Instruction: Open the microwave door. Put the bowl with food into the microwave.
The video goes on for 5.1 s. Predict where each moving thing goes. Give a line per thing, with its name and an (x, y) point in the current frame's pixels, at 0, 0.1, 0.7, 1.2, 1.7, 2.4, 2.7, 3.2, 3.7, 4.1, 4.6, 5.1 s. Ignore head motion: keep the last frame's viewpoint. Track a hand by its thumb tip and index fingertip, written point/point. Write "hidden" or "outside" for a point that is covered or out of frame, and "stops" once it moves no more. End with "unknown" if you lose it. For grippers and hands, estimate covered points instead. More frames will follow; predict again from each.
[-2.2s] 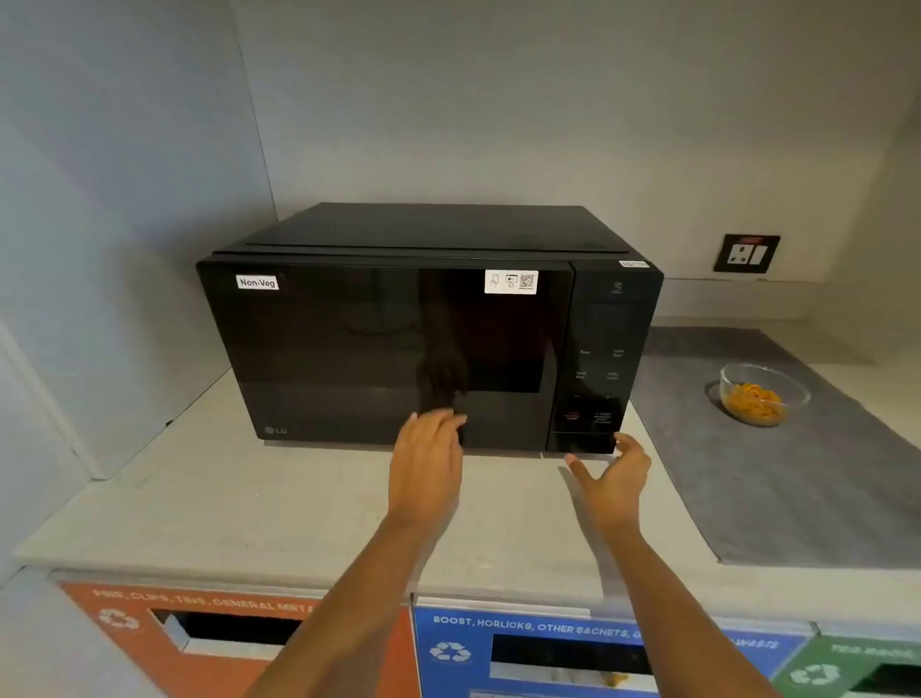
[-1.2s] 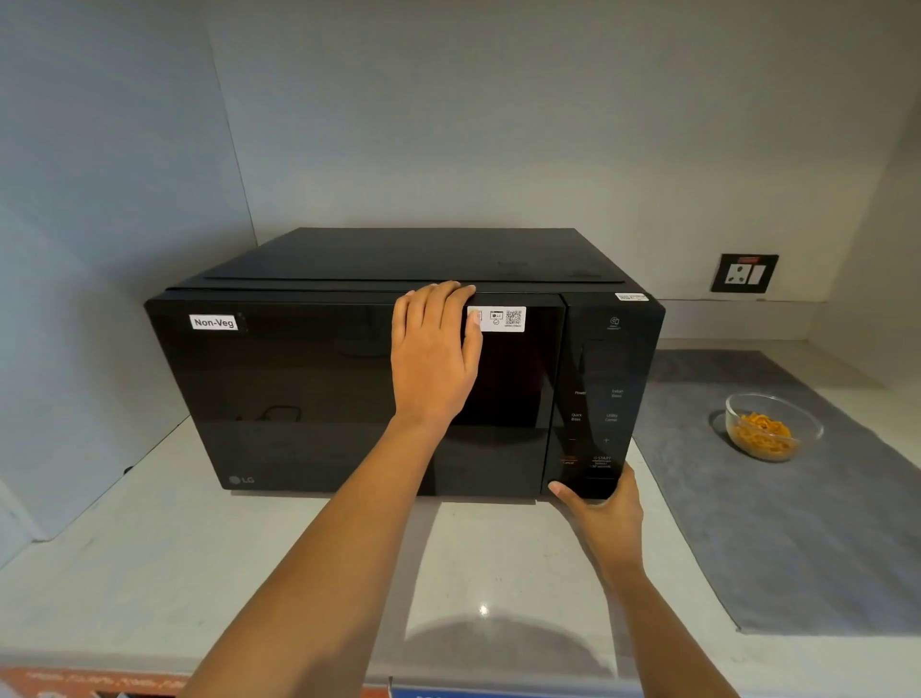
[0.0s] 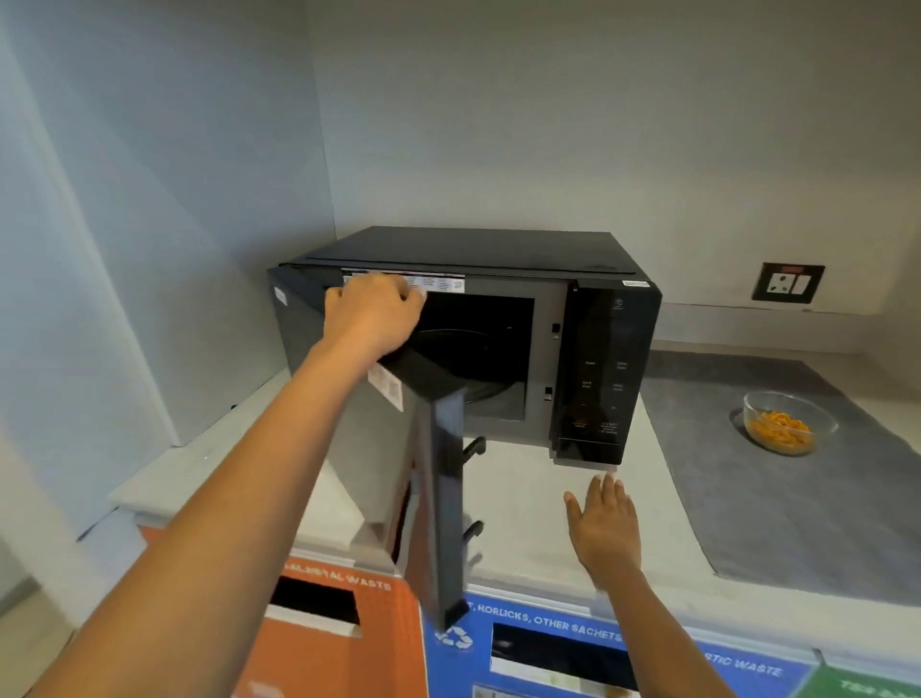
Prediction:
black microwave door: (360, 425) (346, 433) (230, 477) (163, 465) (154, 455) (154, 456) (156, 459) (212, 418) stops
left hand: (418, 277)/(412, 300) (394, 304)/(372, 291) (222, 331)/(227, 327) (228, 324)/(212, 282) (209, 323)/(207, 282) (231, 324)/(214, 286) (275, 332)/(264, 299) (433, 346)/(434, 325) (717, 392)/(727, 372) (749, 400)/(739, 384) (759, 407)/(754, 406) (749, 399)/(738, 398)
right hand: (566, 493)/(599, 471) (569, 495)/(600, 473) (567, 494)/(594, 472) (565, 494)/(594, 472) (566, 493)/(596, 472) (563, 494)/(595, 471) (567, 493)/(595, 472) (649, 454)/(662, 441) (773, 431)/(819, 404) (772, 443)/(831, 412) (767, 447)/(810, 415) (752, 457)/(787, 404)

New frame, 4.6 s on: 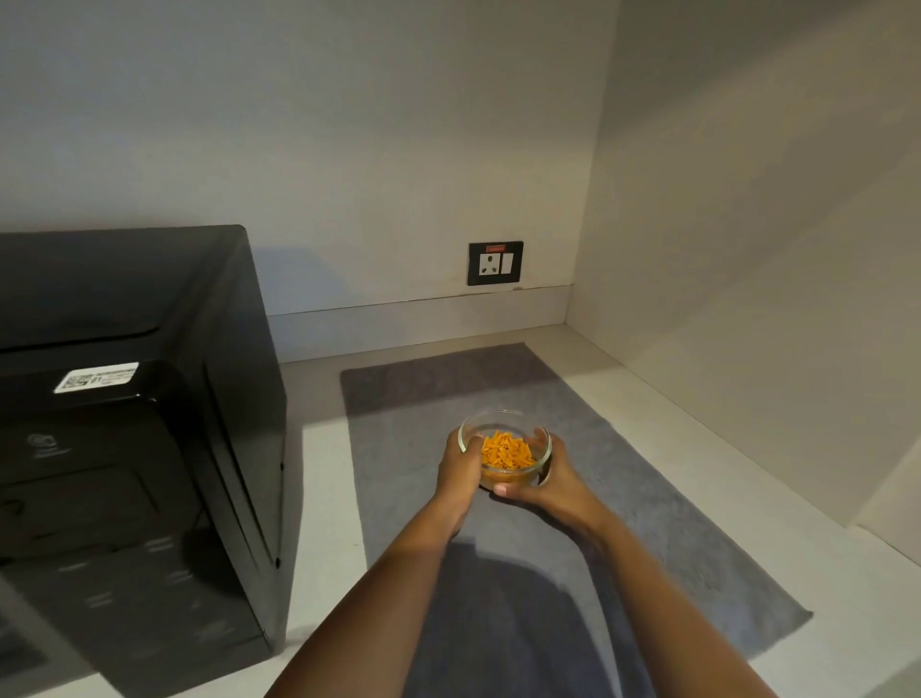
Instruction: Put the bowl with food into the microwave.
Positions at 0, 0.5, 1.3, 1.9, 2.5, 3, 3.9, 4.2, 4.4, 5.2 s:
glass bowl with orange food: (505, 450) (488, 468) outside outside outside outside outside outside outside outside
left hand: (481, 437)/(480, 430) (460, 447)/(455, 439) outside outside outside outside outside outside outside outside
right hand: (494, 498)/(532, 430) (471, 543)/(497, 450) outside outside outside outside outside outside outside outside

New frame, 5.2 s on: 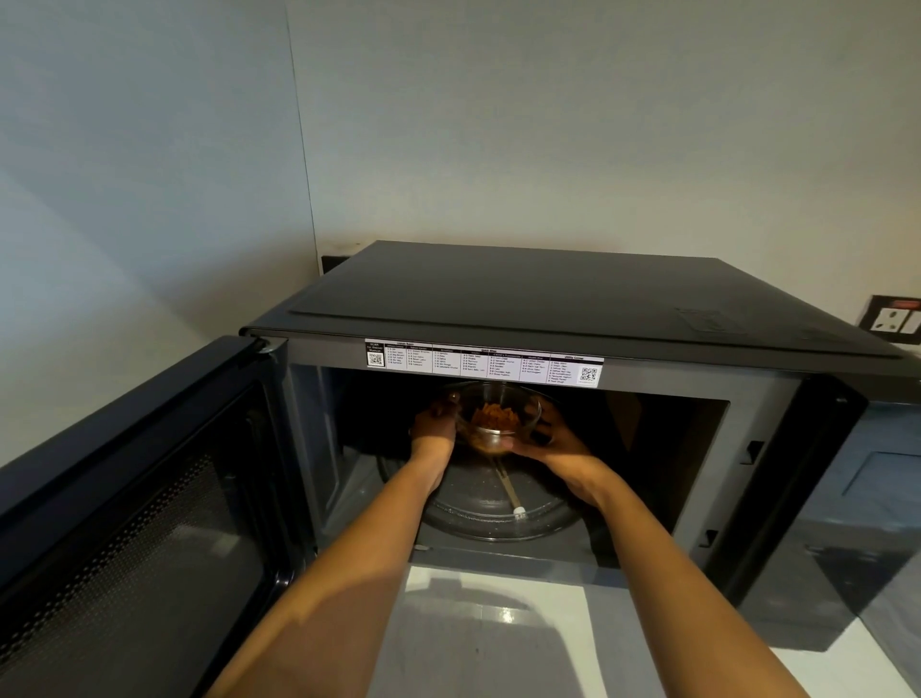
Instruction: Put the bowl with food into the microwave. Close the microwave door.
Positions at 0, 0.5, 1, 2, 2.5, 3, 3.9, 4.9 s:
black microwave door: (129, 576) (129, 576) (129, 576) (129, 576) (129, 576) (98, 616) (350, 639) (489, 516)
left hand: (457, 398)/(454, 406) (454, 400)/(456, 403) (452, 415)/(457, 409) (450, 453)/(450, 431) (309, 464)/(290, 395) (214, 493)/(140, 382) (433, 486)/(365, 481) (689, 447)/(653, 380)
right hand: (503, 449)/(518, 400) (505, 450)/(519, 401) (503, 447)/(517, 411) (574, 520)/(590, 477) outside/(685, 659) outside/(689, 688) outside/(696, 680) outside/(741, 641)

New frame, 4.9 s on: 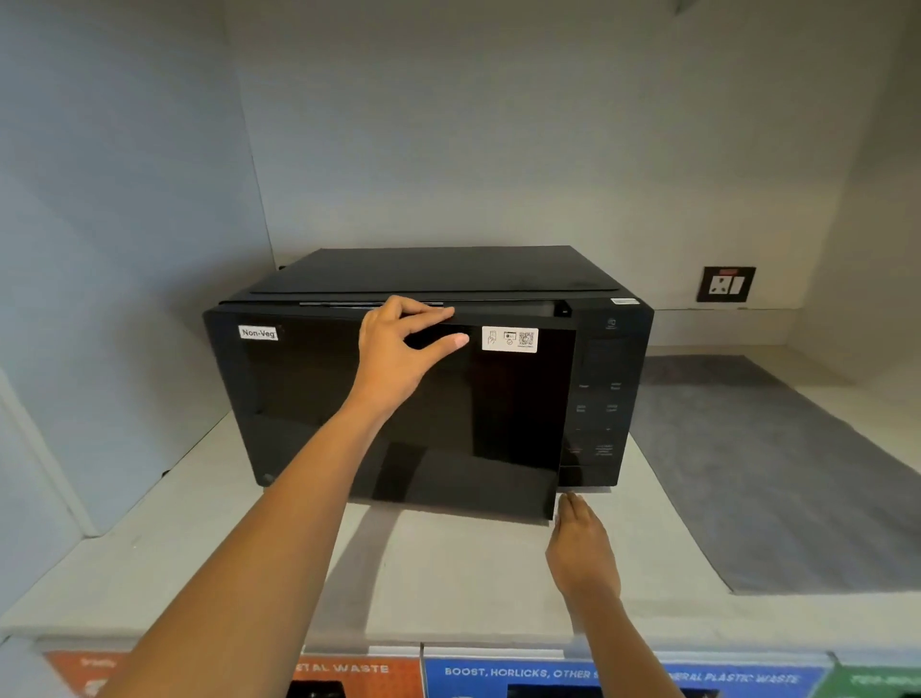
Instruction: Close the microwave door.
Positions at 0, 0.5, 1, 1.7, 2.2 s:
left hand: (461, 332)/(452, 304) (452, 320)/(449, 295) (453, 321)/(449, 296) (449, 322)/(448, 293) (439, 336)/(429, 295)
right hand: (553, 520)/(570, 490) (549, 520)/(570, 491) (549, 522)/(571, 491) (550, 525)/(567, 494) (568, 578)/(568, 587)

